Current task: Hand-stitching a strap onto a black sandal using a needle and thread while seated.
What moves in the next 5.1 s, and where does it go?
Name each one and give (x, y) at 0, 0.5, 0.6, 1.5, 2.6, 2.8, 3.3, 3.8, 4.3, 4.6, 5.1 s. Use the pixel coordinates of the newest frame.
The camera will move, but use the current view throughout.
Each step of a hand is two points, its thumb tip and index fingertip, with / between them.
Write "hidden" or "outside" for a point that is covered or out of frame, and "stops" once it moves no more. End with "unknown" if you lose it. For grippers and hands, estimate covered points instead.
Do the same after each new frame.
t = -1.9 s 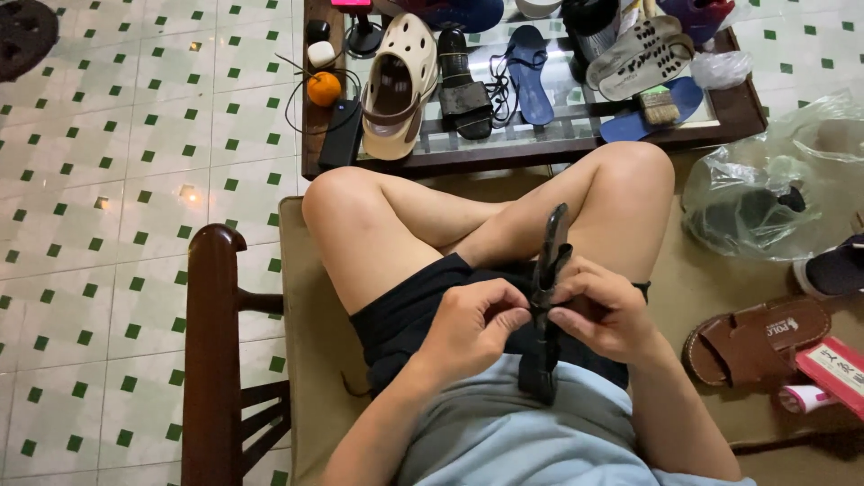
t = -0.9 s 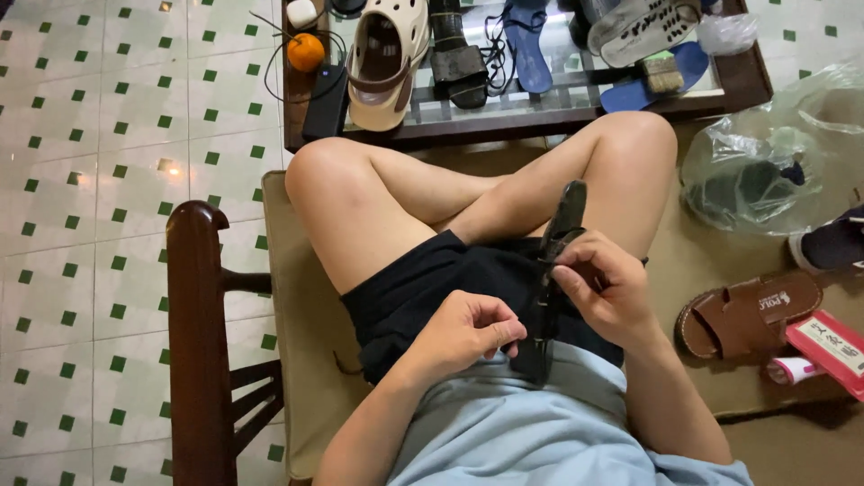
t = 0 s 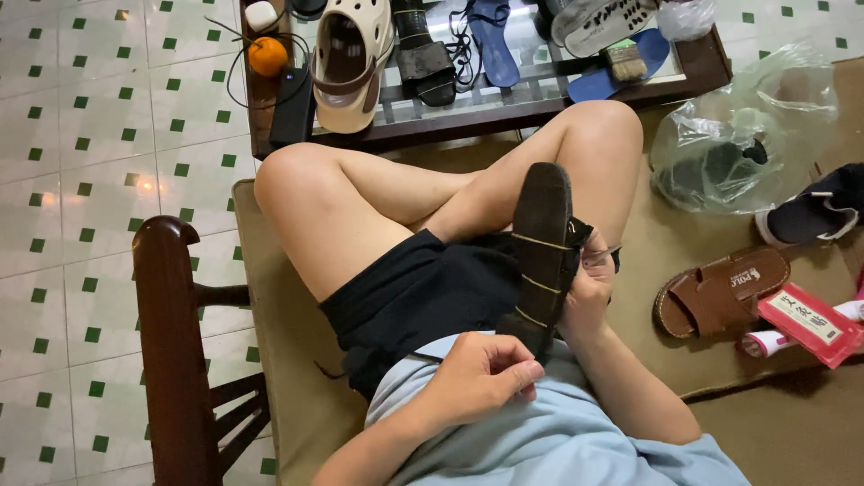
black sandal: (541, 263) (554, 257) (553, 256) (541, 266) (516, 263) (515, 263) (513, 259) (526, 257) (529, 249) (529, 250) (518, 244)
metal tweezers: (602, 254) (614, 262) (617, 261) (595, 281) hidden hidden (548, 279) (566, 274) (561, 286) (560, 271) (575, 237)
left hand: (539, 369)/(535, 386) (537, 371)/(534, 387) (536, 373)/(533, 389) (523, 317)/(510, 351) (528, 320)/(496, 328) (521, 310)/(496, 326) (527, 299)/(497, 287) (530, 297)/(509, 293) (528, 290)/(522, 307) (514, 282)/(516, 293) (512, 270)/(508, 280)
right hand: (565, 245)/(568, 254) (577, 248)/(579, 246) (579, 249)/(584, 246) (559, 271)/(557, 277) (527, 285)/(527, 280) (524, 285)/(524, 280) (524, 268)/(525, 277) (536, 268)/(538, 273) (533, 278)/(536, 277) (535, 266)/(534, 264) (525, 248)/(530, 257)

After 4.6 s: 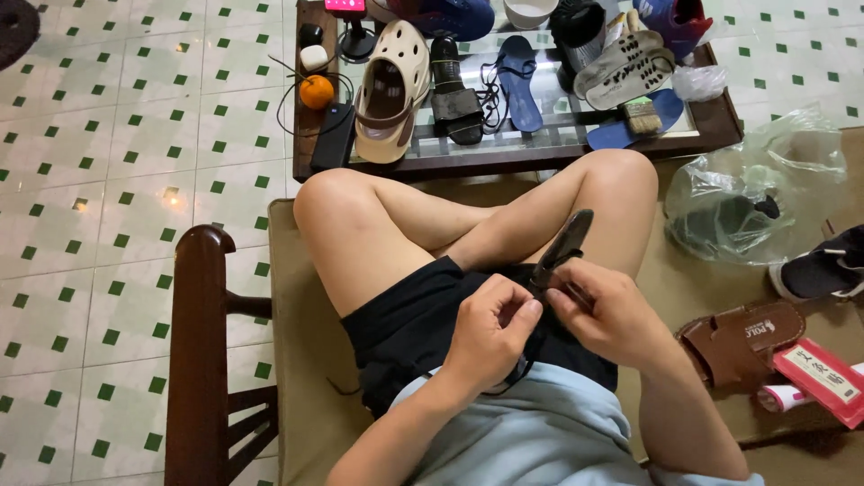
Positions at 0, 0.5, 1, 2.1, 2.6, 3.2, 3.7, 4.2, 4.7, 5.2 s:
black sandal: (548, 274) (538, 269) (560, 266) (578, 268) (588, 270) (550, 247) (521, 258) (551, 266) (569, 255) (572, 249)
metal tweezers: (576, 296) (592, 266) (612, 259) (619, 251) (634, 259) (574, 246) (562, 249) (593, 246) (605, 252) (607, 256)
left hand: (534, 302)/(534, 313) (532, 292)/(527, 302) (550, 257)/(548, 266) (571, 275)/(569, 283) (576, 271)/(577, 279) (530, 254)/(530, 264) (521, 253)/(521, 262) (540, 255)/(540, 265) (561, 252)/(553, 263) (557, 257)/(551, 261)
right hand: (553, 290)/(552, 288) (544, 273)/(548, 282) (573, 258)/(571, 261) (579, 249)/(583, 274) (596, 248)/(594, 280) (547, 234)/(547, 260) (535, 235)/(532, 258) (564, 236)/(569, 266) (576, 241)/(580, 268) (578, 242)/(577, 270)

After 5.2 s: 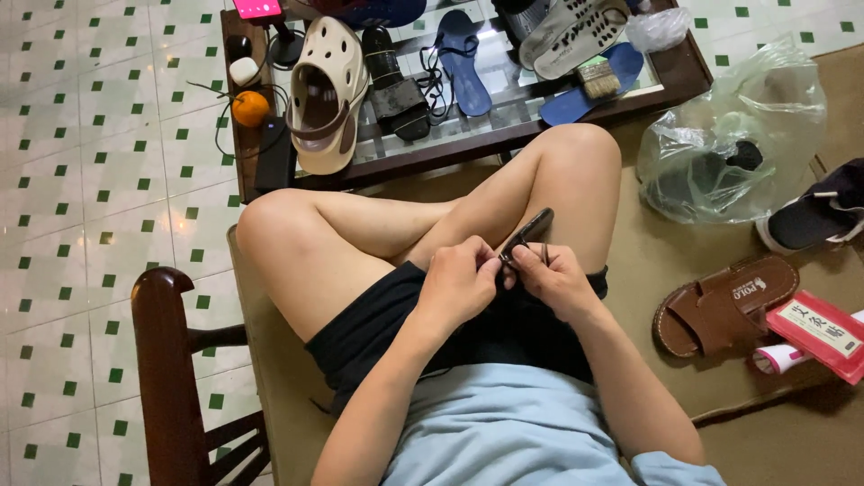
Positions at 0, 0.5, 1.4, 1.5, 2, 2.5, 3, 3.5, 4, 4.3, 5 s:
black sandal: (510, 251) (532, 266) (465, 341) (461, 345) (442, 365) (429, 374) (433, 373) (436, 377) (438, 369) (439, 361) (432, 399)
metal tweezers: (545, 255) (543, 278) (537, 327) (530, 337) hidden hidden hidden hidden hidden hidden hidden
left hand: (496, 261)/(491, 265) (511, 275)/(501, 279) (465, 344)/(451, 340) (466, 359)/(446, 301) (463, 362)/(429, 299) (451, 371)/(417, 313) (434, 366)/(434, 351) (420, 359)/(442, 371) (422, 377)/(434, 384) (424, 371)/(417, 389) (432, 371)/(429, 371)
right hand: (513, 244)/(516, 274) (522, 283)/(522, 283) (487, 341)/(484, 343) (480, 350)/(477, 354) (470, 356)/(474, 366) (467, 364)/(467, 363) (477, 367)/(467, 355) (486, 357)/(458, 372) (476, 367)/(468, 368) (476, 365)/(465, 367) (458, 377)/(434, 372)

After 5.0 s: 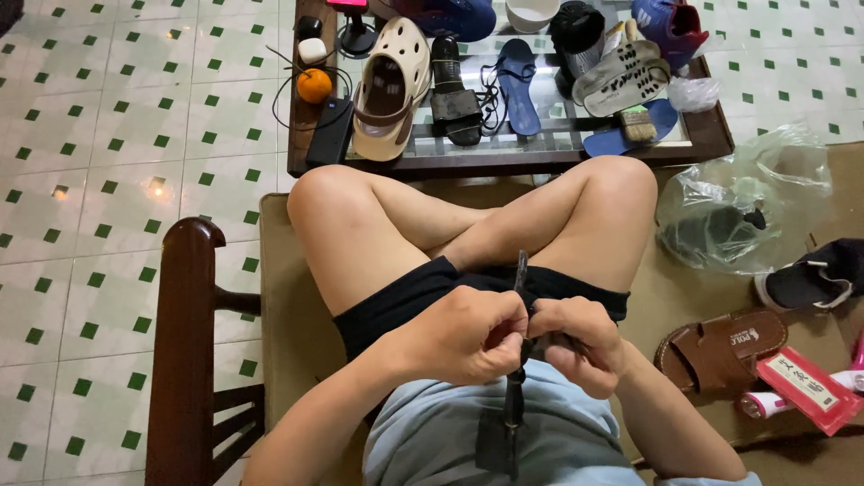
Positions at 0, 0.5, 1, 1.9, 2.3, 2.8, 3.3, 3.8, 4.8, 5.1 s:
black sandal: (517, 362) (518, 362) (520, 354) (545, 316) (535, 326) (532, 327) (525, 328) (506, 324) (455, 323) (451, 320)
left hand: (517, 338)/(513, 338) (517, 335)/(511, 338) (514, 328)/(508, 330) (533, 343)/(538, 346) (525, 353)/(527, 326) (515, 339)/(522, 339) (517, 345)/(520, 345) (497, 291)/(509, 267) (429, 283)/(441, 287) (423, 283)/(433, 280)
right hand: (550, 343)/(523, 337) (535, 335)/(525, 334) (528, 324)/(528, 323) (560, 348)/(564, 344) (547, 344)/(565, 350) (545, 351)/(565, 356) (544, 341)/(547, 346) (521, 317)/(526, 301) (454, 276)/(448, 279) (499, 254)/(493, 224)

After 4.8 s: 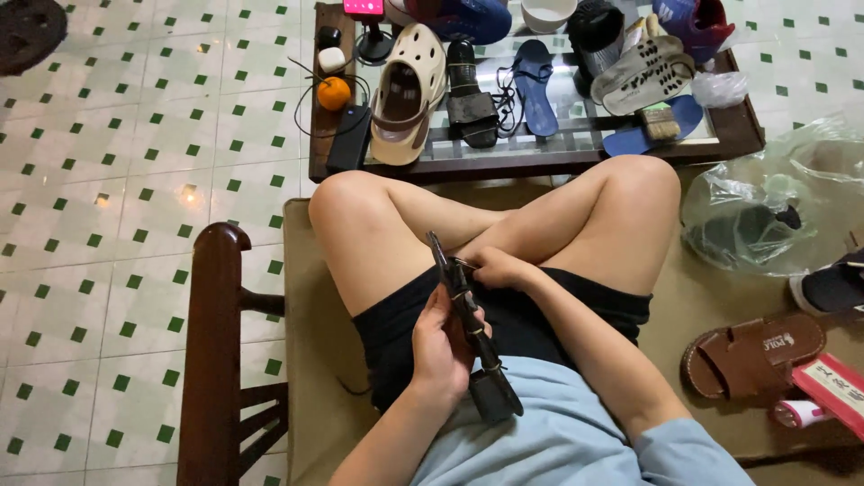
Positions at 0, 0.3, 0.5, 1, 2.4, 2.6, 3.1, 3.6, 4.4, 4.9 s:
black sandal: (471, 324) (467, 322) (473, 321) (479, 334) (481, 337) (478, 332) (474, 327) (474, 325) (472, 325) (485, 339)
metal tweezers: hidden hidden (530, 234) (520, 314) (506, 309) (509, 313) (515, 320) (512, 319) (529, 310) (518, 316)
left hand: (446, 284)/(457, 288) (440, 284)/(449, 281) (447, 284)/(454, 278) (456, 298)/(453, 277) (461, 301)/(459, 280) (461, 298)/(460, 277) (455, 299)/(439, 276) (457, 301)/(435, 277) (457, 287)/(457, 265) (467, 295)/(474, 282)
right hand: (472, 277)/(466, 281) (517, 255)/(510, 225) (553, 245)/(525, 214) (567, 317)/(530, 295) (571, 320)/(511, 293) (541, 325)/(514, 296) (538, 336)/(520, 309) (530, 332)/(516, 311) (547, 325)/(534, 306) (553, 324)/(525, 296)

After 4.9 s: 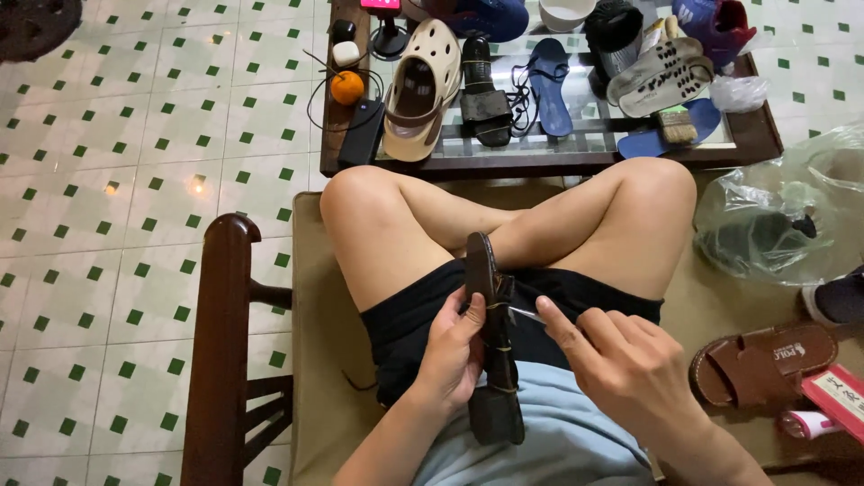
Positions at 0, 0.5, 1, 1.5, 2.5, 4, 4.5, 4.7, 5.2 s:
black sandal: (494, 337) (492, 336) (491, 334) (494, 336) (496, 316) (507, 343) (508, 342) (504, 344) (503, 347)
metal tweezers: (531, 316) (525, 309) (525, 311) (522, 312) (538, 320) (561, 317) stops
left hand: (478, 293)/(484, 280) (477, 297)/(476, 277) (476, 298)/(467, 277) (485, 304)/(470, 281) (511, 325)/(515, 324) (514, 292)/(491, 263) (522, 298)/(488, 260) (521, 301)/(487, 260) (512, 291)/(493, 266)
right hand: (566, 325)/(539, 296) (570, 318)/(532, 295) (575, 319)/(533, 299) (573, 321)/(529, 301) (563, 332)/(550, 308) (584, 333)/(571, 306) (580, 329)/(580, 319) (579, 328)/(570, 324) (585, 332)/(578, 312)

